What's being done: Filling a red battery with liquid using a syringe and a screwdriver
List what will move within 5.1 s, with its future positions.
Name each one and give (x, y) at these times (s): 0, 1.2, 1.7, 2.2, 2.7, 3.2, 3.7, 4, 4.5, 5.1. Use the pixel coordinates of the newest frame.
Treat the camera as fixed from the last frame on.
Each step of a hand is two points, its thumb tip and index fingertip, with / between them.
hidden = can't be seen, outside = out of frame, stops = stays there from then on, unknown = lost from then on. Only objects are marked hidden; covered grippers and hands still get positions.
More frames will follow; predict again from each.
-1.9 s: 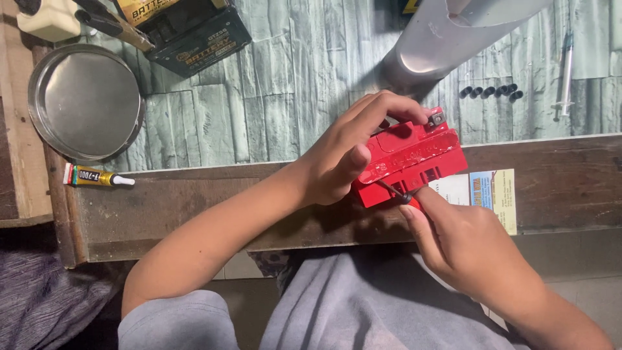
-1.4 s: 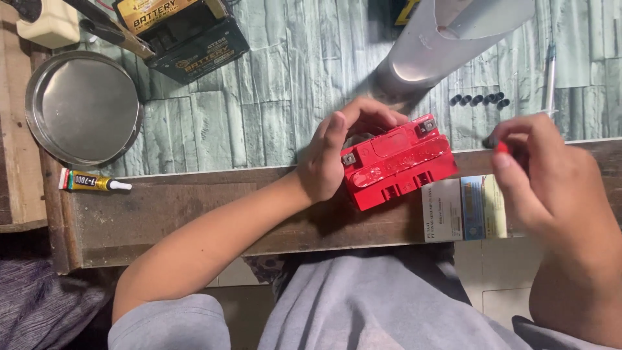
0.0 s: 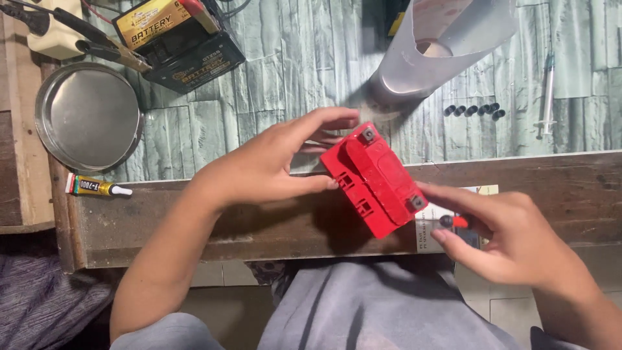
red battery: (374, 181) (365, 197) stops
red battery cap strip: (377, 182) (367, 199) (366, 197) (367, 197) (368, 197) (367, 197) (369, 199) stops
red and black screwdriver: (455, 222) (427, 203) (428, 206) (423, 209) (419, 208) (409, 213) (417, 218) (412, 219) (402, 222) (398, 222)
left hand: (334, 183)/(360, 122) (349, 119)/(400, 158) (349, 118)/(398, 158) (348, 121)/(399, 158) stops
right hand: (439, 230)/(419, 188) (432, 215)/(458, 216) (432, 220)/(458, 219) (431, 221)/(456, 220) (428, 226)/(449, 224) (414, 224)/(441, 236) (424, 232)/(447, 237) (420, 236)/(446, 239) (407, 238)/(433, 240) (404, 235)/(421, 238)

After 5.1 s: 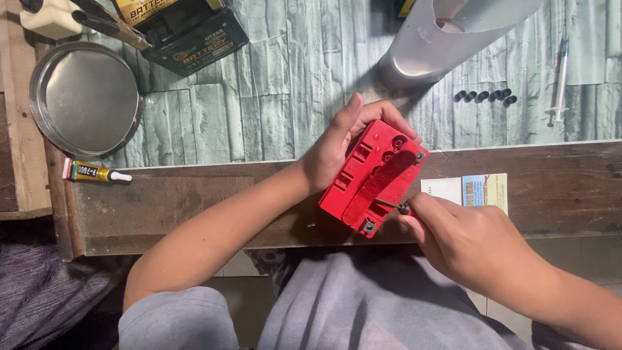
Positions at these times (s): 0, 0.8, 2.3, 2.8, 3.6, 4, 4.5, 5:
red battery cap strip: (380, 185) (380, 183) (384, 180) (381, 186) (372, 170) (374, 170) (371, 171) (376, 162)
red and black screwdriver: (405, 208) (401, 222) (498, 150) hidden hidden hidden hidden (506, 149)
left hand: (360, 101)/(410, 141) (360, 101)/(409, 142) (367, 241)/(353, 207) (355, 227)/(359, 222) (337, 205)/(333, 202) (340, 204)/(338, 201) (347, 211)/(336, 203) (326, 194)/(317, 182)
right hand: (411, 221)/(428, 224) (406, 237)/(433, 235) (499, 154)/(499, 143) (421, 147)/(407, 137) (413, 145)/(410, 133) (416, 140)/(411, 131) (413, 142)/(408, 132) (415, 141)/(414, 121)

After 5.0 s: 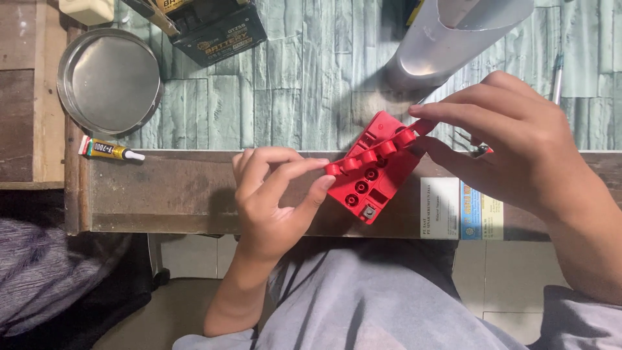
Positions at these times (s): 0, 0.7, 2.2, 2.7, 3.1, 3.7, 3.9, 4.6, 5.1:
red battery: (376, 169) (376, 169) (376, 169) (376, 169) (379, 168) (388, 134) (390, 132) (407, 119) (408, 142)
red battery cap strip: (378, 150) (382, 123) (349, 10) stops
thin plastic syringe: (557, 81) (557, 81) (590, 89) (602, 95) (612, 100) (579, 118) (564, 118) (476, 124) (461, 128)
left hand: (331, 175)/(322, 164) (357, 135)/(359, 105) (336, 15)/outside (331, 107)/(349, 77) (381, 223)/(336, 165) (352, 170)/(363, 104) (352, 166)/(367, 97) (398, 145)/(406, 101) (440, 133)/(439, 124)
right hand: (416, 133)/(416, 113) (414, 133)/(421, 111) (588, 65)/(599, 51) (618, 65)/outside outside/(608, 124) (576, 107)/(556, 101) (559, 109)/(590, 98) (456, 112)/(467, 114) (451, 126)/(452, 112)

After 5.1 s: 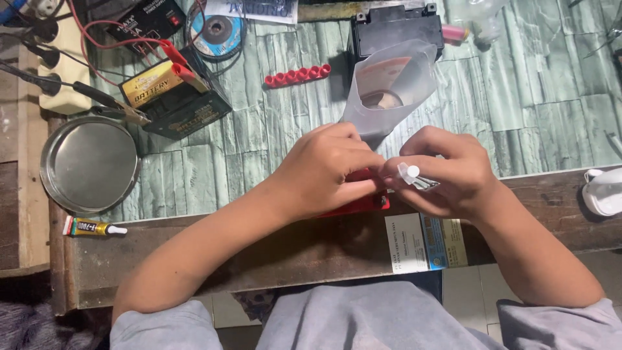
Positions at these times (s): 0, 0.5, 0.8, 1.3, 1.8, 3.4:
red battery: (358, 192) (358, 201) (357, 204) (361, 203) (360, 191) (344, 202)
thin plastic syringe: (403, 173) (396, 170) (398, 170) (404, 168) (413, 165) (424, 195)
left hand: (383, 182)/(380, 175) (383, 179)/(383, 176) (385, 181)/(380, 179) (386, 183)/(380, 179) (385, 194)/(382, 162) (316, 236)/(318, 159)
right hand: (389, 176)/(388, 165) (406, 168)/(409, 162) (414, 158)/(422, 152) (433, 132)/(441, 135) (451, 167)/(449, 123) (461, 207)/(400, 184)

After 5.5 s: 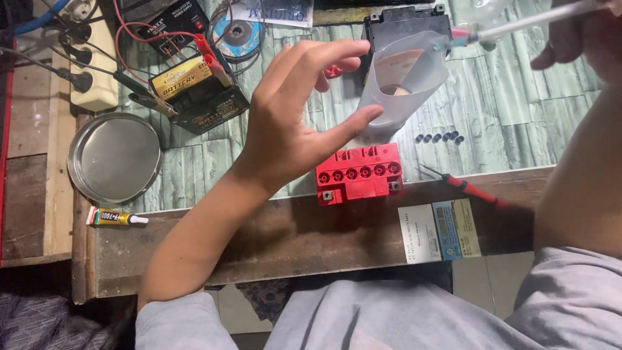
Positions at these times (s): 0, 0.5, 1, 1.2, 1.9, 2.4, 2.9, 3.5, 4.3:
red and black screwdriver: (465, 187) (465, 187) (465, 187) (465, 187) (465, 187) (465, 187) (465, 187) (471, 182) (456, 228)
thin plastic syringe: (525, 23) (526, 50) (527, 93) (383, 166) (473, 244) (447, 206) (426, 172) (445, 171) (419, 204)
left hand: (381, 107)/(363, 53) (390, 130)/(389, 116) (408, 160)/(425, 120) (392, 171)/(421, 164) (485, 280)/(489, 283) (442, 268)/(413, 265) (423, 208)/(438, 188) (417, 178)/(441, 162) (412, 227)/(416, 203)

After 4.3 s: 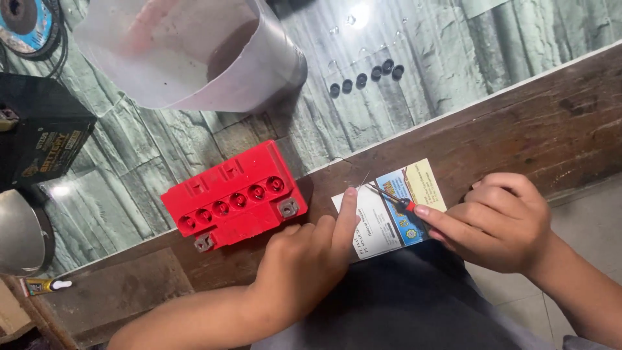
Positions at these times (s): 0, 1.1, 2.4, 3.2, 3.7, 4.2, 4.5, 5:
red and black screwdriver: (411, 206) (413, 201) (411, 192) (410, 192) (405, 188) (403, 188) (404, 184) (414, 167)
left hand: (352, 222)/(349, 192) (354, 224)/(350, 192) (331, 219)/(351, 193) (329, 219)/(347, 188) (327, 221)/(343, 185) (345, 213)/(344, 183) (346, 211)/(343, 182) (347, 217)/(346, 186)
right hand: (430, 227)/(420, 209) (432, 219)/(421, 200) (435, 201)/(417, 195) (437, 200)/(417, 198) (437, 198)/(411, 190) (430, 195)/(410, 190) (426, 192)/(411, 187) (437, 185)/(426, 171)

